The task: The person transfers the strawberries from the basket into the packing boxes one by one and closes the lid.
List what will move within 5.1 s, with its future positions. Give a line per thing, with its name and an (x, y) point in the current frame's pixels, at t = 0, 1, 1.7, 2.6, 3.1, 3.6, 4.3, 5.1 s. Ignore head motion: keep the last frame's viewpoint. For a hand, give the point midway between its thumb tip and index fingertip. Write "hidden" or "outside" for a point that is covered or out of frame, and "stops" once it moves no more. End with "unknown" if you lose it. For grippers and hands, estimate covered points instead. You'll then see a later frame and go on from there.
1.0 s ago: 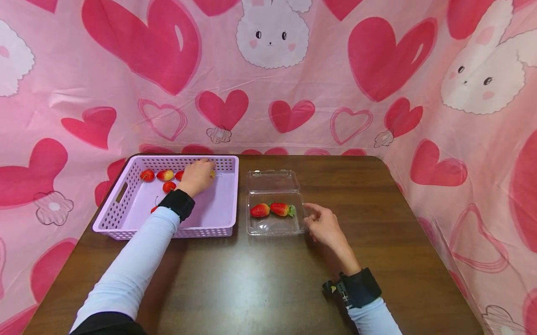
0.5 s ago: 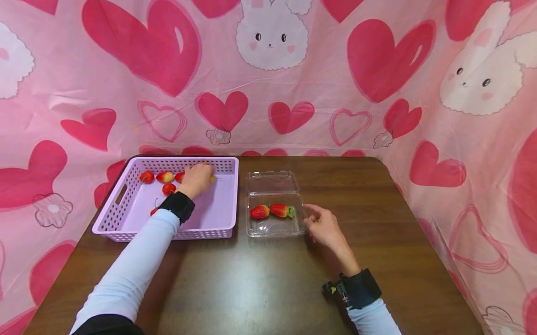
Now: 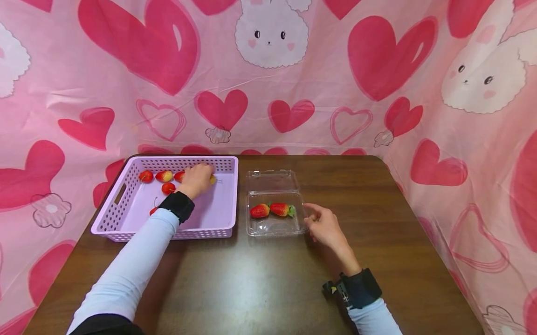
large red and yellow strawberry: (211, 179) (212, 181) (212, 180) (216, 178) (217, 173) (222, 172) (235, 173) (249, 182)
left hand: (210, 179) (212, 182) (212, 179) (217, 178) (217, 175) (221, 171) (233, 173) (249, 184)

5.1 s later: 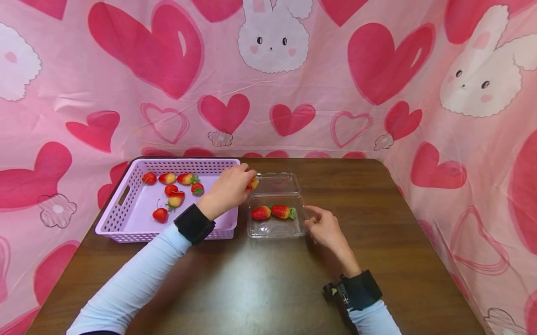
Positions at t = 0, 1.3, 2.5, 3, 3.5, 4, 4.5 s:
large red and yellow strawberry: (251, 183) (265, 205) (267, 222) stops
left hand: (251, 185) (268, 208) (269, 223) stops

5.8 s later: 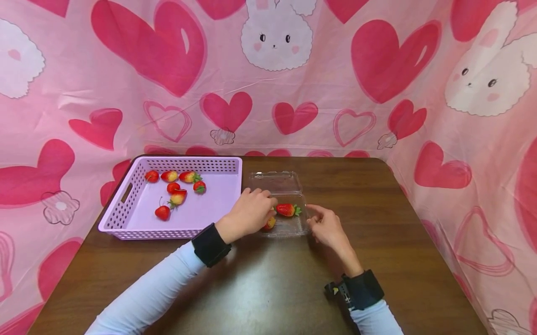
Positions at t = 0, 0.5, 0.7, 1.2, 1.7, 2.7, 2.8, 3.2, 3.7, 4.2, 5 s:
left hand: (274, 212) (268, 207) (265, 204) (257, 194) (246, 182) (217, 173) (214, 174) (205, 179) (201, 184) (203, 187) (204, 189)

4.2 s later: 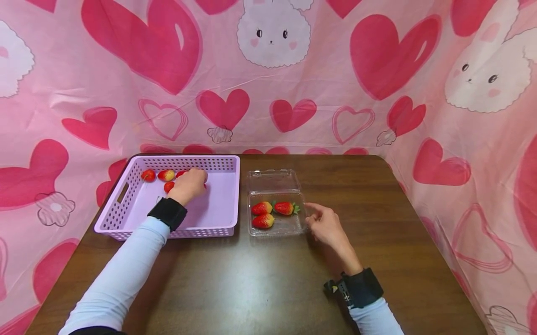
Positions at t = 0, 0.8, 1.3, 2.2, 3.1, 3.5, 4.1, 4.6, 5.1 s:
small red strawberry: (203, 186) (204, 188) (207, 186) (215, 181) (226, 180) (232, 182) (241, 183) (249, 188) (260, 196)
left hand: (201, 187) (202, 189) (205, 185) (214, 183) (226, 179) (231, 180) (242, 185) (251, 190) (260, 199)

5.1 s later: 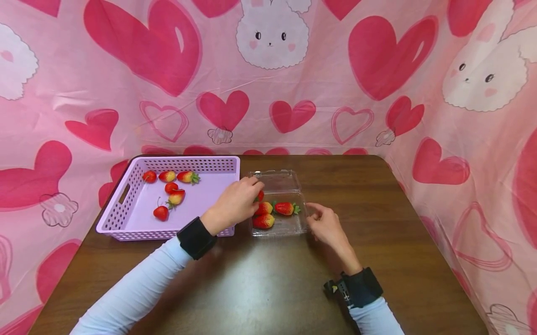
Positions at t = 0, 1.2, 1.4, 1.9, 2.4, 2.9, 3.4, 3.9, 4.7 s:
small red strawberry: (259, 195) (273, 211) (275, 212) (281, 216) stops
left hand: (260, 199) (275, 212) (276, 213) (282, 217) stops

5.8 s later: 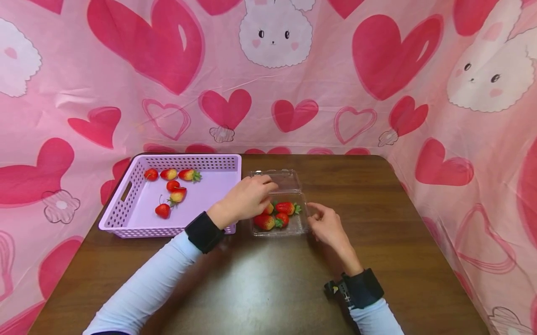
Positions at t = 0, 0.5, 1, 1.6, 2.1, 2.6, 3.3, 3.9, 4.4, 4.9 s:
red and yellow strawberry: (178, 195) (178, 195) (178, 195) (178, 195) (178, 195) (178, 195) (178, 195) (182, 197) (192, 193) (192, 194)
left hand: (274, 196) (259, 180) (238, 170) (213, 167) (194, 176) (182, 183) (180, 189) (180, 193) (189, 194) (186, 197)

